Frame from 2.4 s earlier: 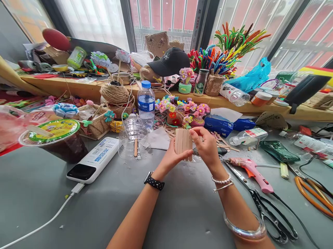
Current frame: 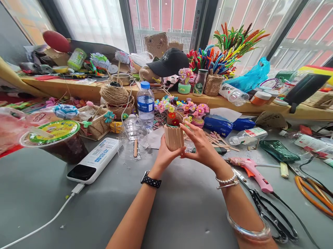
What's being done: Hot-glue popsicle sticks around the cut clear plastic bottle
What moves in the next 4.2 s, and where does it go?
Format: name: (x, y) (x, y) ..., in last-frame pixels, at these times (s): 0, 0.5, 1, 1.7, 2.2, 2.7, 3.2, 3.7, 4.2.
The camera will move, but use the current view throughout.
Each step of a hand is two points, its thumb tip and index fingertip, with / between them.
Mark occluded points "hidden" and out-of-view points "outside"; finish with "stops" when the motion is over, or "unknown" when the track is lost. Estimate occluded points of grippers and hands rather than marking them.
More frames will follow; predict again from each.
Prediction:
cut clear plastic bottle with popsicle sticks: (175, 138) (174, 136) (176, 135) (175, 135) (176, 135) (178, 137) (183, 141) stops
left hand: (185, 147)/(171, 132) (184, 147)/(165, 128) (185, 149)/(162, 128) (185, 148)/(162, 128) unknown
right hand: (181, 154)/(181, 126) (183, 152)/(187, 122) (195, 130)/(189, 128) (182, 144)/(188, 129) (182, 144)/(188, 129) (192, 140)/(193, 124) (189, 143)/(192, 145) stops

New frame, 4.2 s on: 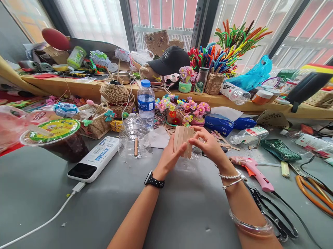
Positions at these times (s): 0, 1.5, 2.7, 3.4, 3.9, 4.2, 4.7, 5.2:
cut clear plastic bottle with popsicle sticks: (184, 141) (184, 135) (172, 132) (180, 140) (181, 142) stops
wooden popsicle stick: (190, 144) hidden hidden (189, 144) (191, 148) (202, 138) (190, 162) (190, 174)
left hand: (186, 143)/(181, 132) (191, 152)/(171, 126) (182, 144)/(166, 132) (188, 154)/(177, 133) unknown
right hand: (189, 140)/(194, 144) (189, 152)/(195, 123) (197, 152)/(196, 149) (188, 140)/(187, 138) (192, 141)/(193, 141) (211, 129)/(210, 131) (200, 152)/(198, 150) (222, 151)/(224, 155)

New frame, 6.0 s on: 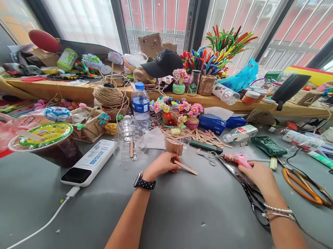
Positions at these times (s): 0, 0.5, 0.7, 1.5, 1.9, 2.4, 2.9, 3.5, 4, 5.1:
pink hot glue gun: (241, 161) (242, 158) (243, 152) (212, 155) (211, 155) (210, 155) (210, 154) (210, 154) stops
right hand: (238, 165)/(243, 168) (240, 161)/(246, 163) (238, 158)/(244, 160) (214, 163)/(218, 157) (214, 164)/(215, 159) (213, 164)/(215, 158) (213, 163)/(214, 156) (215, 164)/(215, 158) (215, 163)/(215, 157) (218, 163)/(217, 157)

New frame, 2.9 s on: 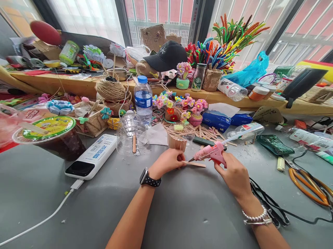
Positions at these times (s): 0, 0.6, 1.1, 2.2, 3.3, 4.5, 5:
pink hot glue gun: (213, 151) (214, 152) (214, 152) (216, 152) (219, 151) (223, 151) (223, 151)
right hand: (217, 161)/(218, 154) (218, 161)/(218, 155) (218, 161)/(218, 155) (222, 161)/(221, 154) (224, 160)/(223, 155) (229, 160)/(229, 154) (229, 160)/(228, 154)

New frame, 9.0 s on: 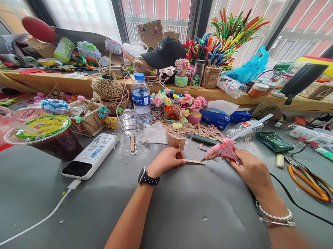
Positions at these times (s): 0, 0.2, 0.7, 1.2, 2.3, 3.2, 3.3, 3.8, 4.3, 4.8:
pink hot glue gun: (224, 149) (225, 150) (227, 150) (227, 150) (225, 146) (210, 150) stops
right hand: (231, 158)/(230, 152) (233, 158)/(231, 152) (232, 158)/(232, 152) (232, 158)/(232, 151) (223, 155)/(230, 152) (213, 158)/(216, 151) stops

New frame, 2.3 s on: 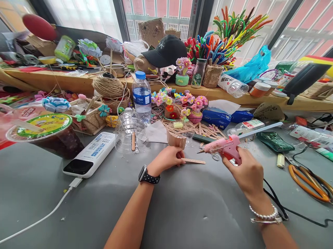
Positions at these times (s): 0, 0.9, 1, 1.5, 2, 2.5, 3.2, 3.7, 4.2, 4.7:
pink hot glue gun: (226, 146) (211, 150) (211, 150) (210, 150) (211, 149) (211, 150) (213, 150) (213, 150) (214, 150) (216, 149)
right hand: (224, 155)/(231, 151) (214, 158)/(217, 150) (214, 158)/(217, 150) (215, 158)/(216, 149) (216, 158)/(217, 150) (217, 158)/(218, 150) (217, 157)/(219, 148) (218, 158)/(219, 148) (218, 157)/(220, 148) (221, 157)/(223, 149)

